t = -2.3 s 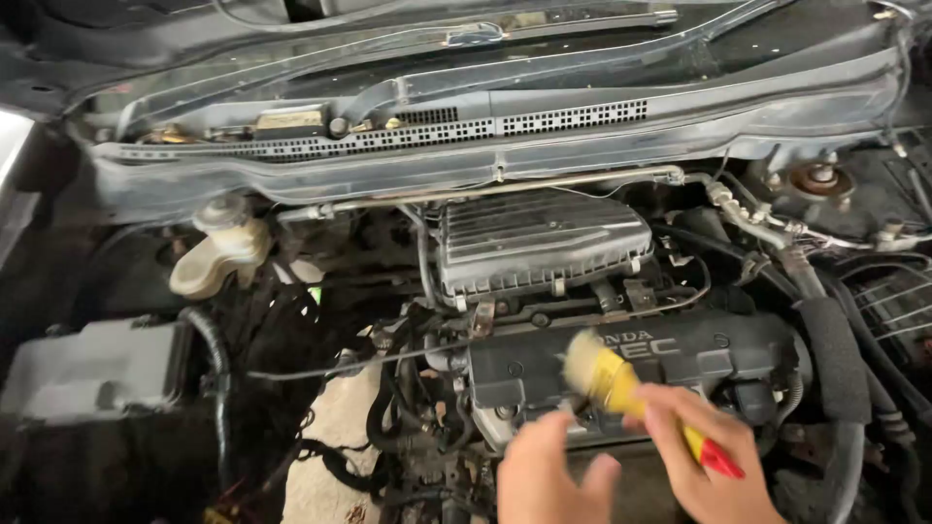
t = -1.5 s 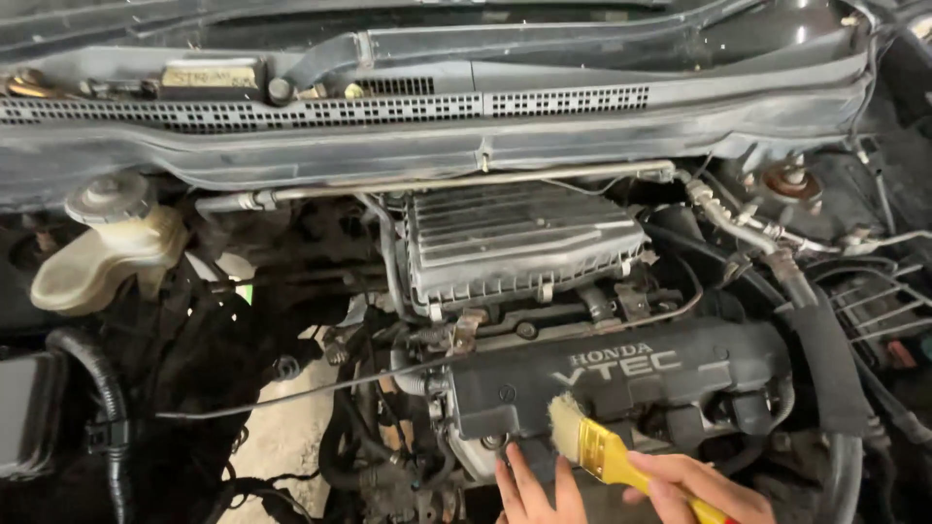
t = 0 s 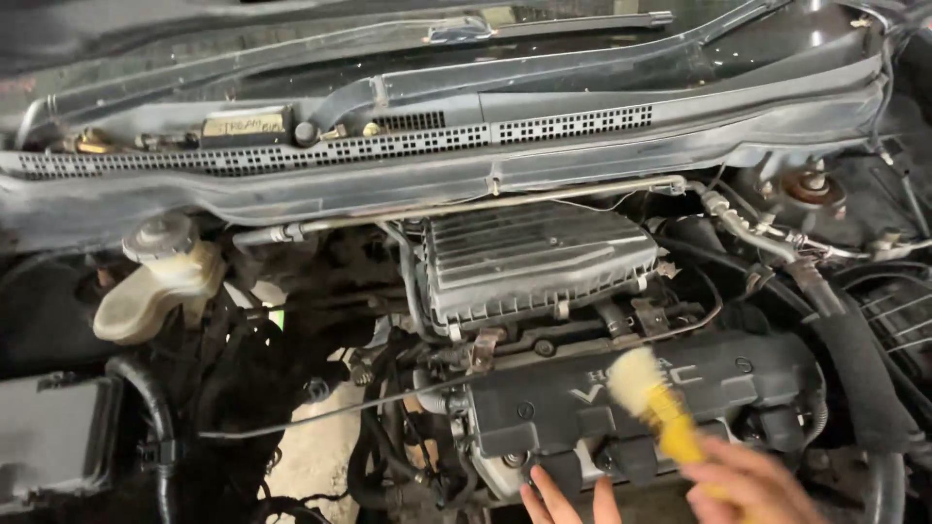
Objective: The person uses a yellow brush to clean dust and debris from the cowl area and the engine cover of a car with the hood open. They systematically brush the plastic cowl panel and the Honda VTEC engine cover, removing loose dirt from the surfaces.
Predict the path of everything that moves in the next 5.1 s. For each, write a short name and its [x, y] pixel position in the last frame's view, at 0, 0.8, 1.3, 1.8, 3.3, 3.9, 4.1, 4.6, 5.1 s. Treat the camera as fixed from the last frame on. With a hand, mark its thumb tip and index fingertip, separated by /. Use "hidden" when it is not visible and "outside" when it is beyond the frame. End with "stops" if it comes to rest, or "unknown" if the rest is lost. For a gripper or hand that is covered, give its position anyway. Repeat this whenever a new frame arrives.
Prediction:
yellow paintbrush with red tip: [681, 441] [653, 464] [662, 468] [689, 462] [795, 450] [754, 480] [769, 464] [835, 459] [782, 481]
left hand: [614, 496]/[605, 476] [619, 478]/[621, 474] [620, 487]/[614, 470] [661, 491]/[654, 490] unknown
right hand: [704, 511]/[692, 468] outside/[642, 483] [688, 506]/[657, 486] [703, 478]/[668, 468] [768, 429]/[746, 410] [726, 448]/[713, 434] [740, 440]/[712, 413] [793, 416]/[762, 401] [747, 448]/[714, 430]

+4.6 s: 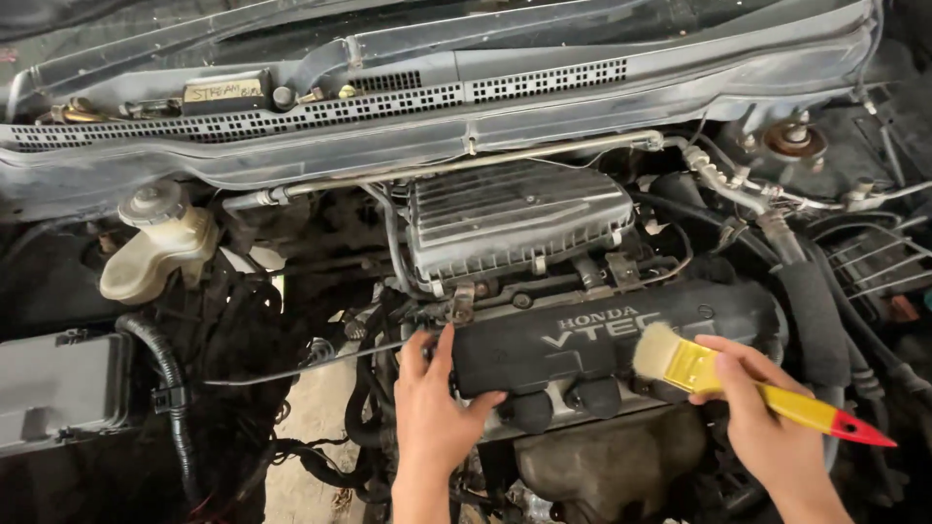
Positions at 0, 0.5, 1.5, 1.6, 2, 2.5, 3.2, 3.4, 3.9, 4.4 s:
yellow paintbrush with red tip: [754, 392] [707, 412] [712, 406] [770, 377] [714, 399] [731, 400] [801, 355] [759, 381] [811, 352] [806, 354]
left hand: [500, 389]/[449, 327] [500, 388]/[459, 322] [515, 371]/[474, 324] [515, 372]/[474, 323] [518, 375]/[472, 323] stops
right hand: [722, 356]/[698, 344] [679, 384]/[655, 371] [682, 375]/[669, 353] [748, 348]/[742, 325] [685, 374]/[676, 347] [706, 370]/[680, 361] [781, 329]/[792, 311] [738, 342]/[719, 332] [781, 326]/[787, 310] [778, 327]/[791, 320]

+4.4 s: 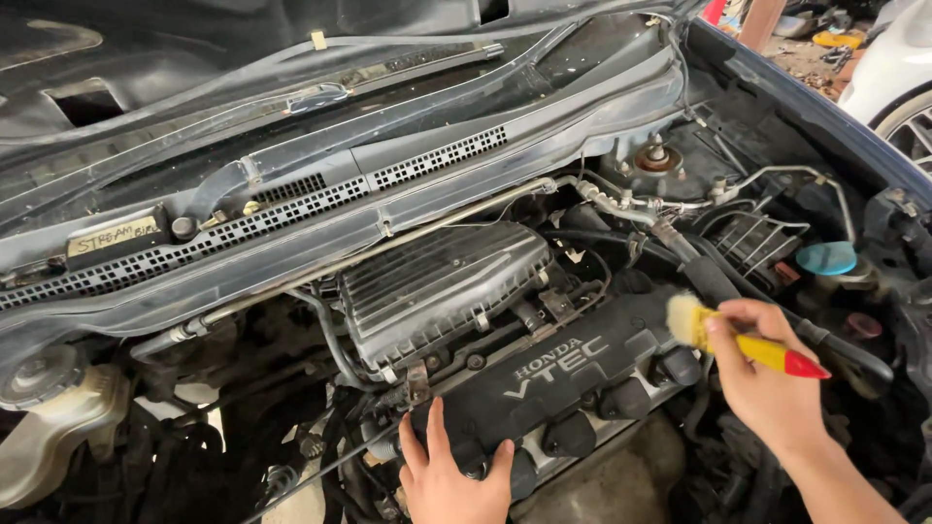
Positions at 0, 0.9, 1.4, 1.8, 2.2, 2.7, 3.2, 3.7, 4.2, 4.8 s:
yellow paintbrush with red tip: [744, 342] [741, 343] [759, 336] [734, 336] [749, 353] [721, 367] [724, 363] [717, 366] [720, 351] [721, 318]
right hand: [714, 325]/[721, 315] [719, 333]/[699, 337] [747, 305]/[710, 324] [723, 318]/[698, 330] [743, 347]/[716, 355] [716, 361]/[695, 372] [718, 357]/[691, 366] [713, 354]/[686, 364] [711, 338]/[685, 340] [728, 324]/[725, 325]

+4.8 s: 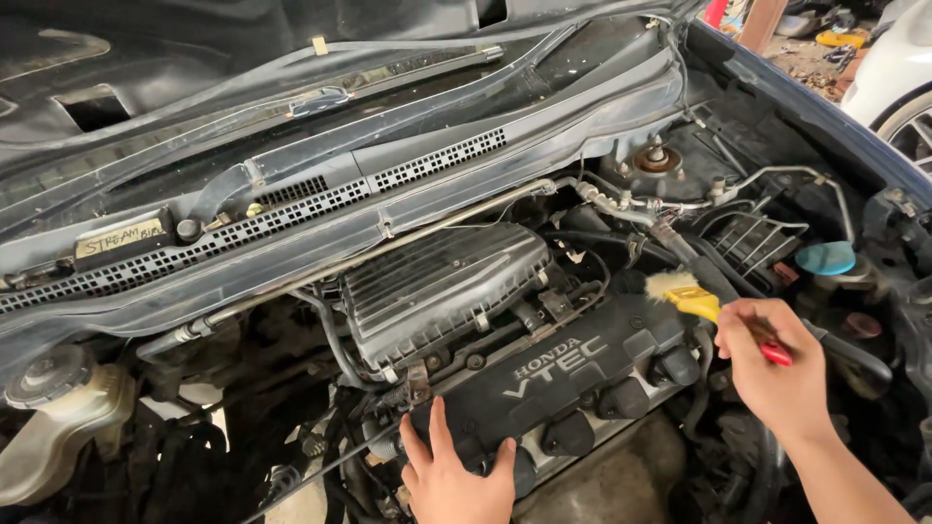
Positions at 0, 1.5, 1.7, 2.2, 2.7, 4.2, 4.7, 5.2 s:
yellow paintbrush with red tip: [718, 316] [623, 371] [616, 360] [645, 341] [661, 341] [614, 405] [630, 355] [553, 344]
right hand: [725, 322]/[721, 323] [647, 371]/[634, 370] [627, 368]/[625, 367] [632, 362]/[640, 365] [654, 358]/[657, 355] [635, 381]/[625, 400] [660, 340]/[649, 338] [541, 342]/[555, 326]

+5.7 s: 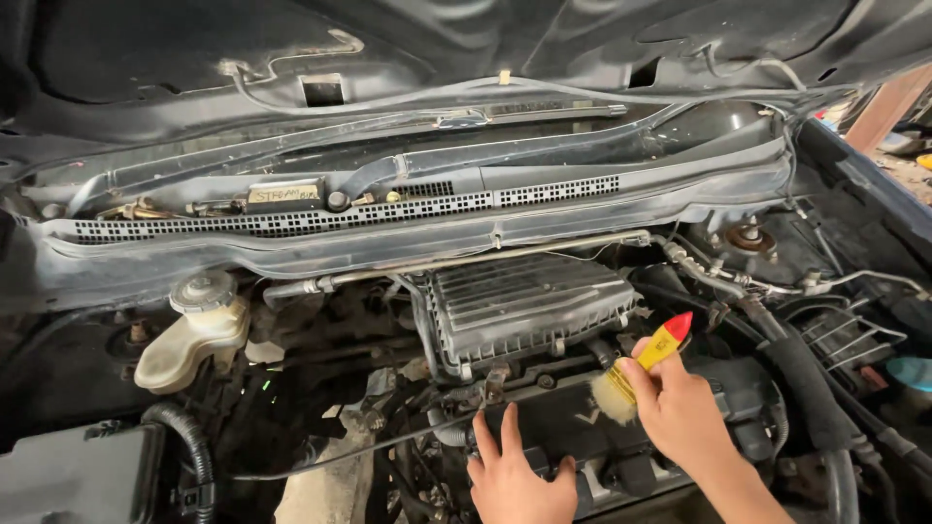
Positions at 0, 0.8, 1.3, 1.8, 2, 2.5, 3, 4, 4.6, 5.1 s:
yellow paintbrush with red tip: [642, 365] [640, 366] [632, 374] [632, 373] [630, 378] [633, 374] [634, 366] [715, 385] [792, 365] [866, 395]
left hand: [570, 462]/[510, 410] [573, 464]/[508, 410] [574, 464]/[510, 412] [574, 464]/[509, 409] [577, 464]/[509, 409] [586, 470]/[508, 413] [593, 483]/[507, 412] [589, 480]/[507, 411] [570, 474]/[505, 408] [560, 476]/[497, 414]
right hand: [634, 365]/[638, 357] [623, 378]/[639, 385] [624, 376]/[625, 374] [615, 380]/[616, 377] [616, 381]/[617, 384] [626, 375]/[634, 375] [620, 381]/[624, 379] [714, 395]/[712, 384] [772, 376]/[785, 362] [819, 395]/[820, 382]

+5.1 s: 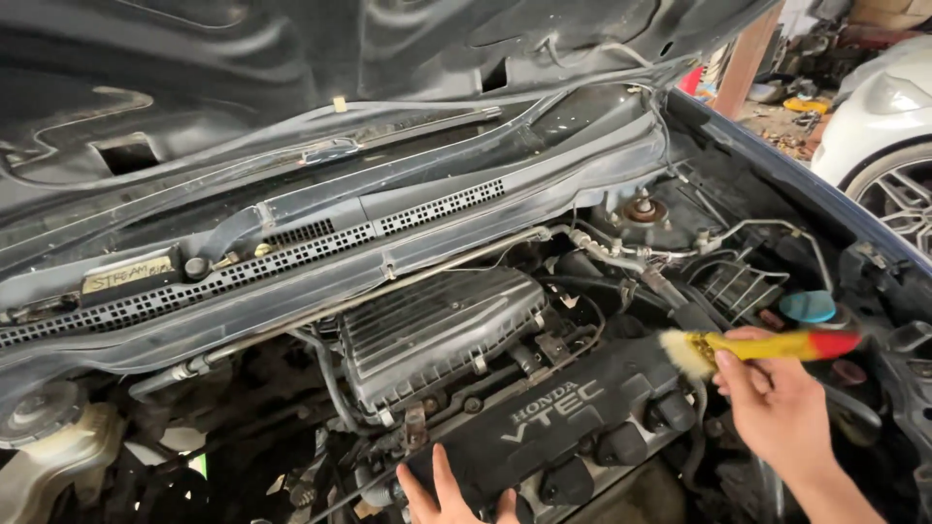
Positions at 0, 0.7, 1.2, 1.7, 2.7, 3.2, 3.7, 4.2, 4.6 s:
yellow paintbrush with red tip: [757, 346] [726, 368] [702, 364] [719, 361] [699, 366] [650, 402] [668, 387] [610, 471] [717, 366]
right hand: [719, 356]/[718, 342] [709, 369]/[693, 356] [687, 371]/[681, 349] [698, 366]/[695, 346] [680, 371]/[680, 362] [663, 414]/[644, 393] [663, 405]/[655, 380] [627, 446]/[602, 461] [693, 377]/[690, 365]

